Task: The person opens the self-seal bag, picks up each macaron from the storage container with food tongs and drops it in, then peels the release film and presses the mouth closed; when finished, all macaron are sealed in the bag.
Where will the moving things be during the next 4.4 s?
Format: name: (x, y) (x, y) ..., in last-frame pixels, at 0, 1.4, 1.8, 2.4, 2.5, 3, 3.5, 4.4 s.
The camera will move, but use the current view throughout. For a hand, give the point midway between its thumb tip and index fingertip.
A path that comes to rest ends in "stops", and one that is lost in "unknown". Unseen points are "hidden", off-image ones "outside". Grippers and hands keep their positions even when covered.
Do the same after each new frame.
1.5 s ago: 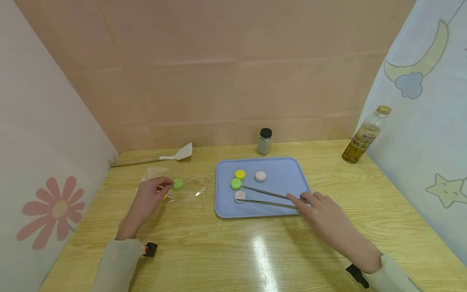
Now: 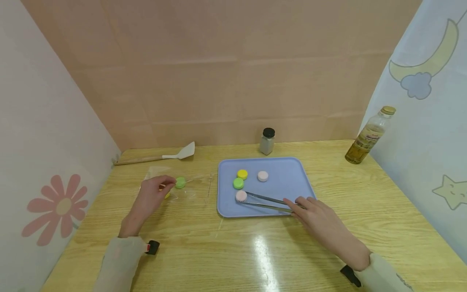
metal food tongs: (283, 206) (229, 191) (217, 191) (210, 192) (210, 192) (207, 195) (217, 195) (269, 194)
pink macaron: (242, 195) (190, 190) (178, 193) (171, 196) (171, 196) (168, 202) stops
right hand: (294, 211) (236, 193) (223, 195) (216, 196) (216, 196) (215, 199) (227, 198) (280, 201)

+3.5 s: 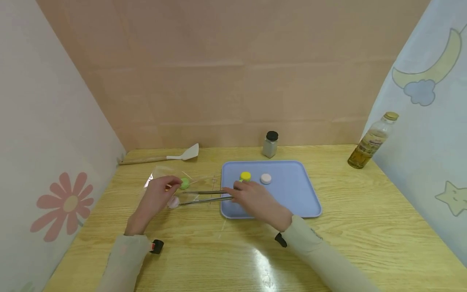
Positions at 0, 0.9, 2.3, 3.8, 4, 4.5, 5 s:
metal food tongs: (220, 195) (272, 196) (283, 196) (248, 195) (240, 194) (228, 194) (220, 192)
green macaron: (241, 184) (241, 184) (241, 185) (206, 190) (199, 190) (189, 191) (181, 192)
right hand: (230, 199) (283, 203) (290, 202) (256, 201) (247, 199) (233, 198) (225, 196)

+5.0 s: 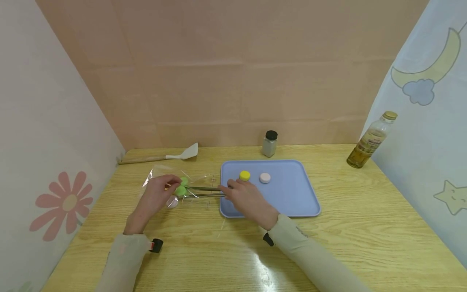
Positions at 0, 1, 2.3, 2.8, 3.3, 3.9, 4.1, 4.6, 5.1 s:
metal food tongs: (220, 191) (228, 191) (289, 195) (292, 197) (285, 192) (283, 191) (282, 191) (276, 193) (257, 196)
yellow macaron: (244, 175) (244, 175) (244, 175) (244, 175) (244, 175) (244, 174) (242, 176) (235, 178) (216, 184)
right hand: (224, 195) (234, 196) (300, 202) (301, 201) (292, 198) (288, 195) (287, 195) (283, 197) (266, 201)

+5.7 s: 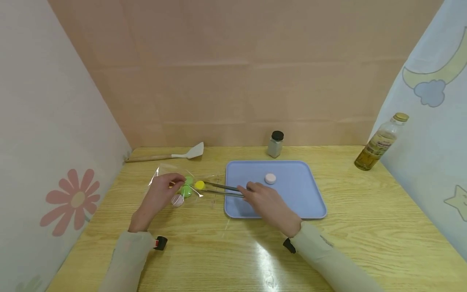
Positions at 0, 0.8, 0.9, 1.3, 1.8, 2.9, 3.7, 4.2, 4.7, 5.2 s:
metal food tongs: (239, 192) (236, 193) (236, 193) (237, 193) (234, 192) (236, 191) (266, 195) (299, 205) (322, 209) (314, 205)
right hand: (244, 197) (240, 197) (241, 197) (241, 197) (239, 195) (240, 194) (275, 200) (311, 210) (333, 217) (324, 211)

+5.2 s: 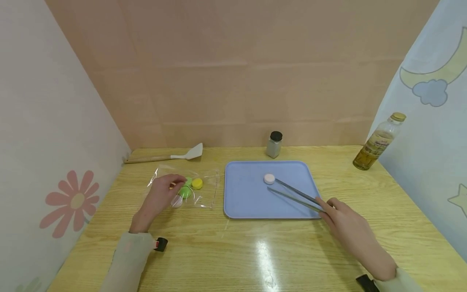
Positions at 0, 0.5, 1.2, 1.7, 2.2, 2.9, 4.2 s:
metal food tongs: (313, 204) (308, 199) (297, 196) (268, 198) (246, 196) (230, 199) (262, 195)
pink macaron: (269, 178) (269, 178) (256, 177) (226, 186) (206, 192) (190, 199) (190, 201)
right hand: (323, 210) (316, 204) (303, 202) (274, 203) (254, 200) (238, 202) (272, 199)

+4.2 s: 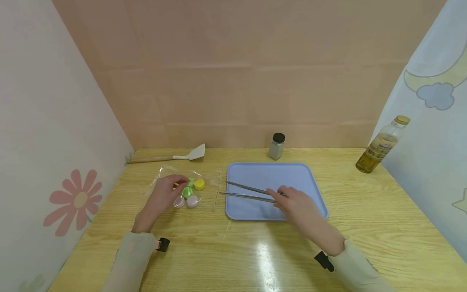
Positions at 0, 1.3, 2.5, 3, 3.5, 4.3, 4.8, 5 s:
metal food tongs: (264, 196) (369, 208) (372, 217) stops
left hand: (189, 185) (188, 186) (189, 186) (190, 187) (191, 184) (203, 168) (214, 173) (214, 174)
right hand: (274, 201) (381, 218) (384, 219) (312, 222) (267, 230) (222, 235) (202, 223) (199, 219)

